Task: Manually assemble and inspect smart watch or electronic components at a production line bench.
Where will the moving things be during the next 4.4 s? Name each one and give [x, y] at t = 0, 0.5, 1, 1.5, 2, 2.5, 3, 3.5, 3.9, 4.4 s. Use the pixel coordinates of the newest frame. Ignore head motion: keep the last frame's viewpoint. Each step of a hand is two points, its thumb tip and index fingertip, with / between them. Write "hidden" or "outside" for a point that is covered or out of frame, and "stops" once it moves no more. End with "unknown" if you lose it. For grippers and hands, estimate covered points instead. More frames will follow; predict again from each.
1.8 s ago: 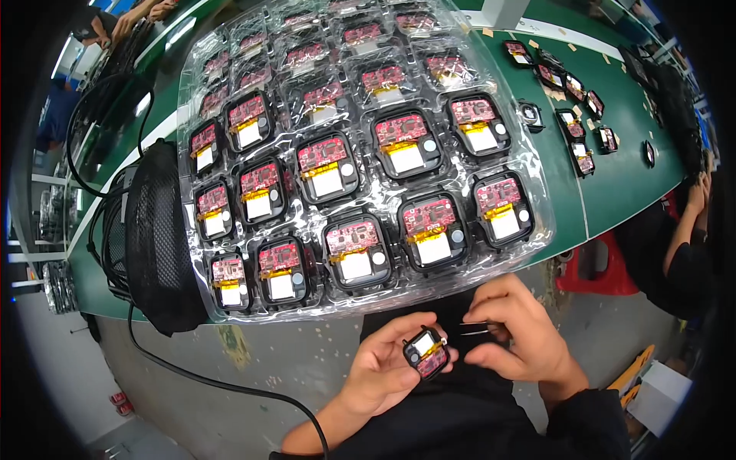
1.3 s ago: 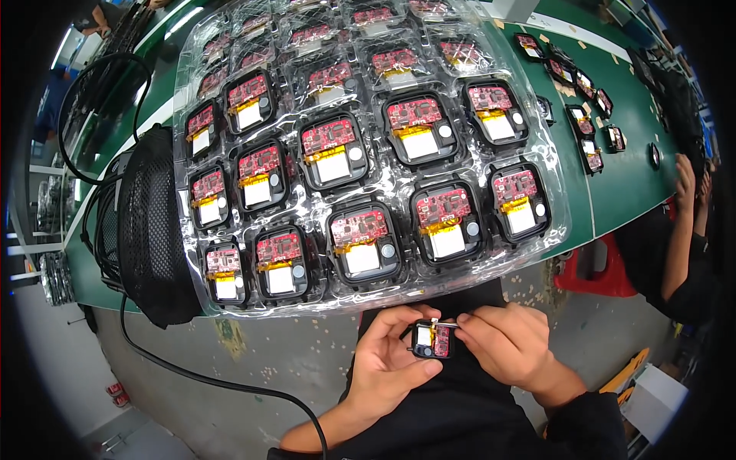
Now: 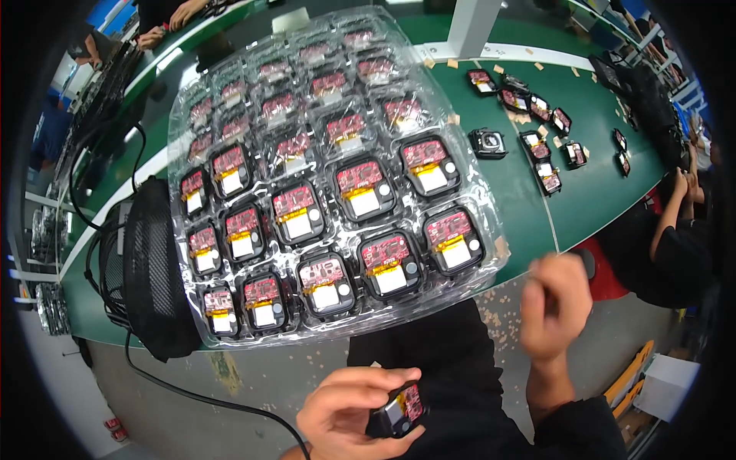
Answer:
black smartwatch case with red circuit board: [400, 411] [290, 168] [293, 138] [291, 142] stops
black smartwatch case with red circuit board: [549, 177] [549, 183] [547, 183] [544, 187] [543, 188] [543, 187] [550, 231] [458, 383] [429, 377] [425, 377]
metal tweezers: [490, 281] [546, 202] [550, 205] [552, 210] [552, 211] [553, 212] [562, 266] [501, 387] [449, 352] [443, 354]
left hand: [421, 434]/[381, 394] [303, 186]/[280, 165] [288, 167]/[288, 148] [290, 169]/[287, 161] [281, 165]/[287, 148] [227, 191]/[245, 156] [350, 273]/[369, 243] [465, 411]/[452, 341] [437, 408]/[413, 345] [433, 407]/[415, 347]
right hand: [525, 282]/[536, 268] [541, 199]/[556, 194] [543, 200]/[555, 196] [542, 202]/[555, 201] [543, 203]/[554, 201] [542, 202]/[554, 200] [537, 252]/[562, 253] [455, 419]/[485, 367] [451, 356]/[466, 346] [449, 359]/[455, 347]

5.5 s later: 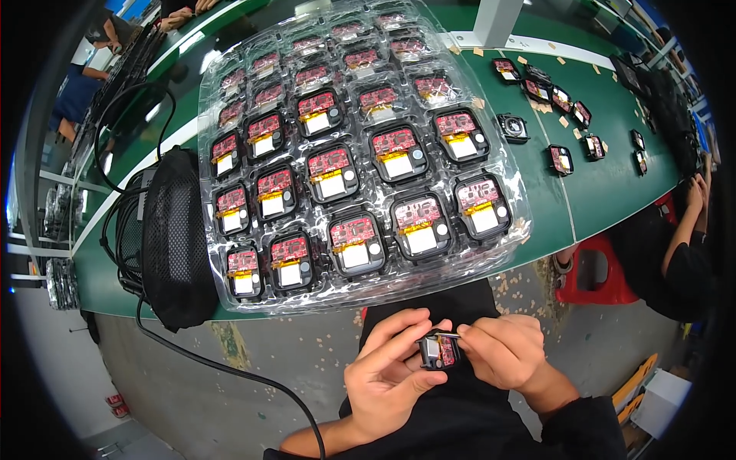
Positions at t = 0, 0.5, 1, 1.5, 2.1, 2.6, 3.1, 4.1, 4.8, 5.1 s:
black smartwatch case with red circuit board: [439, 351] [431, 356] [372, 101] [371, 95] [374, 85] stops
black smartwatch case with red circuit board: [560, 160] [560, 160] [560, 160] [560, 172] [515, 339] [449, 335] [455, 341] [440, 330] stops
metal tweezers: [451, 335] [563, 194] [554, 190] [558, 197] [560, 361] [487, 323] [489, 317] [465, 321] [454, 321] [453, 318]
left hand: [444, 375]/[429, 320] [440, 400]/[413, 353] [385, 129]/[376, 106] [404, 151]/[391, 103] [473, 367]/[490, 302] [450, 371]/[431, 316] [461, 375]/[441, 331] [447, 364]/[426, 312] [445, 360]/[427, 312] unknown
right hand: [456, 338]/[462, 328] [553, 189]/[569, 168] [546, 184]/[563, 164] [546, 189]/[564, 177] [500, 367]/[526, 324] [481, 333]/[488, 306] [464, 344]/[470, 313] [466, 331]/[477, 304] [473, 322]/[469, 313] [472, 322]/[469, 312]

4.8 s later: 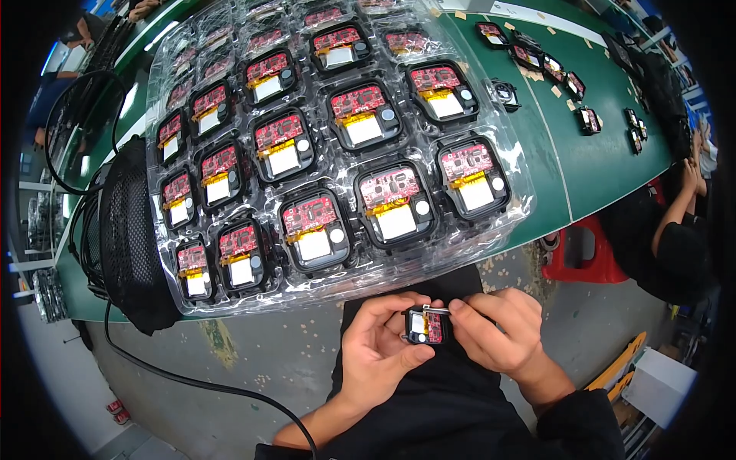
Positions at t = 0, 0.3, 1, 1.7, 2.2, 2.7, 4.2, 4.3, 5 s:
black smartwatch case with red circuit board: [424, 325] [423, 324] [421, 320] [426, 321] [422, 321] [426, 321] [144, 114] [140, 107] [181, 87]
black smartwatch case with red circuit board: [505, 94] [505, 94] [505, 94] [505, 94] [505, 94] [505, 94] [505, 94] [505, 94] [518, 128]
metal tweezers: [440, 310] [439, 308] [438, 306] [443, 307] [443, 307] [442, 307] [517, 144] [515, 145] [524, 162]
right hand: [462, 310]/[457, 303] [461, 310]/[456, 301] [457, 308]/[455, 299] [455, 311]/[454, 301] [458, 309]/[457, 299] [455, 310]/[456, 301] [507, 146]/[523, 122] [506, 149]/[522, 127] [509, 156]/[526, 145]

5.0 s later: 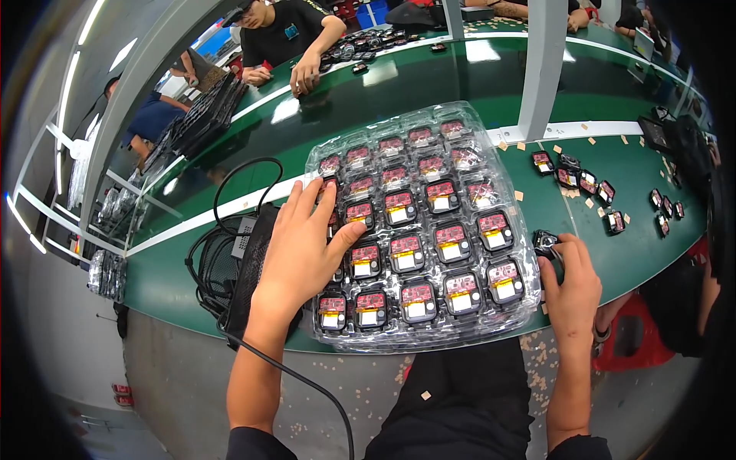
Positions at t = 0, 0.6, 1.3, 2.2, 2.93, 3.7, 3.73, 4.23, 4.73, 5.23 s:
black smartwatch case with red circuit board: [546, 243] [574, 279] [486, 405] [460, 375] [466, 377] [467, 374] [468, 373] [471, 376] [449, 393] [386, 161]
metal tweezers: [557, 264] [581, 294] [500, 406] [479, 378] [482, 377] [483, 372] [483, 372] [484, 374] [611, 239] [609, 250]
left hand: [353, 225]/[327, 187] [452, 427]/[458, 401] [468, 412]/[497, 396] [457, 407]/[456, 364] [465, 405]/[463, 364] [468, 398]/[465, 361] [469, 398]/[465, 360] [471, 403]/[470, 362] [444, 429]/[438, 380] [394, 170]/[380, 156]
right hand: [546, 260]/[559, 251] [584, 274]/[576, 279] [482, 413]/[480, 395] [492, 385]/[490, 369] [490, 382]/[493, 372] [492, 376]/[493, 366] [492, 376]/[494, 367] [497, 379]/[494, 370] [609, 236]/[621, 218] [605, 239]/[616, 228]

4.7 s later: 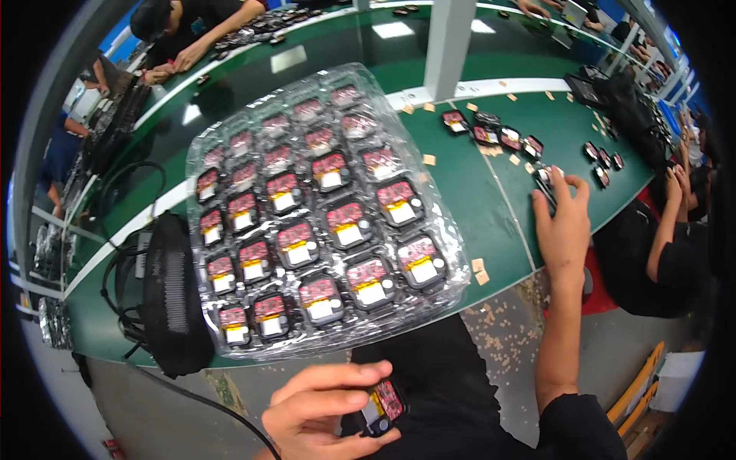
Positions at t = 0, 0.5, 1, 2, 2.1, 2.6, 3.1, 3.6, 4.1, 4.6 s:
black smartwatch case with red circuit board: [381, 407] [261, 140] [278, 149] [271, 148] stops
black smartwatch case with red circuit board: [546, 178] [545, 188] [544, 187] [486, 345] [455, 379] [400, 389] [412, 392] [409, 408] [398, 377] [398, 373]
metal tweezers: [546, 195] [545, 206] [543, 205] [526, 369] [506, 393] [456, 391] [457, 364] [430, 400] [413, 354] [413, 362]
left hand: [395, 436]/[365, 392] [274, 150]/[256, 137] [283, 158]/[278, 148] [437, 405]/[450, 360] [421, 409]/[432, 357] [393, 411]/[399, 360] [421, 419]/[408, 381] [393, 406]/[413, 381] [404, 399]/[395, 361] [408, 395]/[387, 358]
right hand: [543, 192]/[555, 173] [539, 196]/[550, 183] [538, 195]/[549, 183] [462, 377]/[502, 322] [444, 409]/[469, 359] [420, 406]/[421, 361] [423, 379]/[421, 376] [417, 406]/[410, 392] [422, 368]/[410, 338] [429, 365]/[425, 357]

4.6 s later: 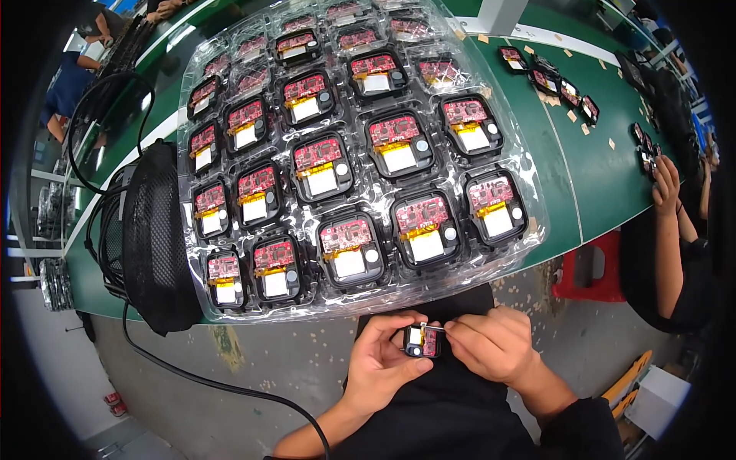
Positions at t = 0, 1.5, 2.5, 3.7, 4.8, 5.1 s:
black smartwatch case with red circuit board: [422, 340] [489, 376] [442, 59] stops
black smartwatch case with red circuit board: [589, 109] [589, 109] hidden [444, 345] [421, 345] [424, 346]
metal tweezers: [438, 328] [502, 375] [577, 83] [483, 377] [442, 330] [438, 332]
left hand: [430, 366]/[410, 321] [461, 369]/[469, 357] [459, 369]/[459, 355] [422, 362]/[441, 302] [433, 374]/[406, 321] [435, 373]/[411, 321]
right hand: [455, 332]/[454, 324] [459, 389]/[473, 354] [575, 80]/[533, 35] [451, 367]/[453, 330] [451, 335]/[451, 321] [455, 332]/[452, 326]

